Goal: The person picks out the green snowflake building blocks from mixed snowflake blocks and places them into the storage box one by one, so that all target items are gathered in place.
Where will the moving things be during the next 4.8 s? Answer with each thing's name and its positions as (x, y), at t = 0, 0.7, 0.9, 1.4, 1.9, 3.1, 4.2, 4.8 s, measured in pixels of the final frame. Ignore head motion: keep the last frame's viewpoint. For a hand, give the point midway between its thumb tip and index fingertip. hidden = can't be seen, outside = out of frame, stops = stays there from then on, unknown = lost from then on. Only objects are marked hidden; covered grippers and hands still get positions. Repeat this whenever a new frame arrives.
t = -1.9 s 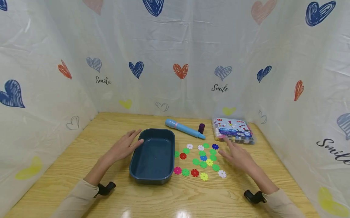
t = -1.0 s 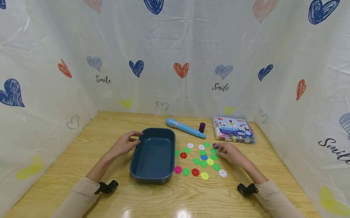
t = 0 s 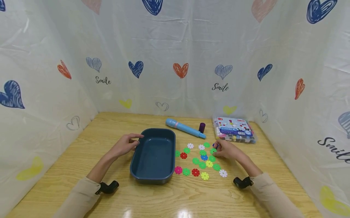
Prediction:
green snowflake block: (213, 151) (213, 151) (213, 150) (206, 145) (192, 139) (159, 133) (149, 140) (149, 144)
right hand: (213, 153) (213, 150) (213, 149) (205, 144) (191, 137) (157, 131) (147, 138) (148, 140)

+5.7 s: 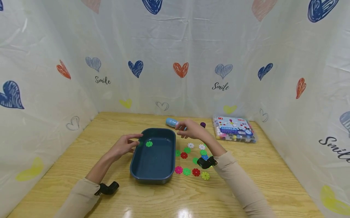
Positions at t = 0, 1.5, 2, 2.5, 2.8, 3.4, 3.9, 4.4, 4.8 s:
green snowflake block: (203, 153) (203, 153) (203, 152) (204, 151) (204, 151) (204, 150) (197, 143) (183, 137) (171, 136)
right hand: (175, 134) (201, 154) (201, 155) (202, 154) (202, 153) (203, 149) (195, 142) (181, 136) (169, 134)

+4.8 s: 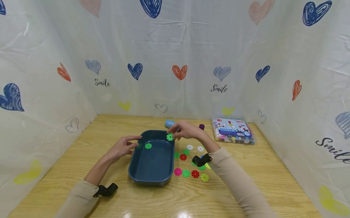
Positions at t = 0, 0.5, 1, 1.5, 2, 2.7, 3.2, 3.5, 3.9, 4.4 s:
green snowflake block: (170, 137) (156, 140) (148, 146) (147, 151) stops
right hand: (168, 136) (154, 138) (146, 145) (145, 149) (144, 150) (153, 140) (180, 140) (192, 145) (207, 153) (213, 160)

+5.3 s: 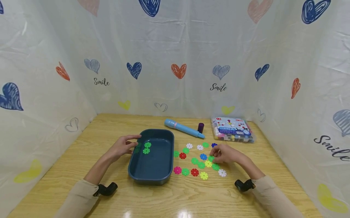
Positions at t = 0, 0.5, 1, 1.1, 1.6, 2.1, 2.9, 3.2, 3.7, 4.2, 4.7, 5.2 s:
green snowflake block: (211, 159) (212, 159) (212, 158) (211, 158) (203, 150) (191, 145) (170, 139) (160, 141) (152, 146) (146, 153) (145, 157) (144, 158)
right hand: (212, 161) (212, 160) (212, 158) (212, 156) (201, 148) (189, 143) (168, 137) (157, 138) (149, 144) (143, 152) (143, 154) (153, 140)

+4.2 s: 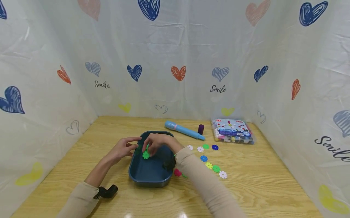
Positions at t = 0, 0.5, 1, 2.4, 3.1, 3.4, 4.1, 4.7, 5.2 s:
green snowflake block: (216, 169) (216, 169) (216, 169) (216, 169) (216, 167) (216, 166) (213, 158) (199, 152) (182, 150)
right hand: (143, 154) (143, 155) (154, 141) (214, 165) (215, 170) (215, 169) (212, 158) (196, 152) (178, 148)

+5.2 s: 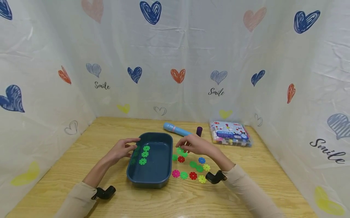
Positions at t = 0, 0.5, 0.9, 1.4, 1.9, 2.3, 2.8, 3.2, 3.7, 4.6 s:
green snowflake block: (180, 151) (162, 149) (152, 152) (145, 157) (142, 165) (142, 167) stops
right hand: (176, 149) (158, 147) (148, 150) (142, 156) (139, 163) (139, 164) (146, 150) (174, 143) (193, 155) (191, 166)

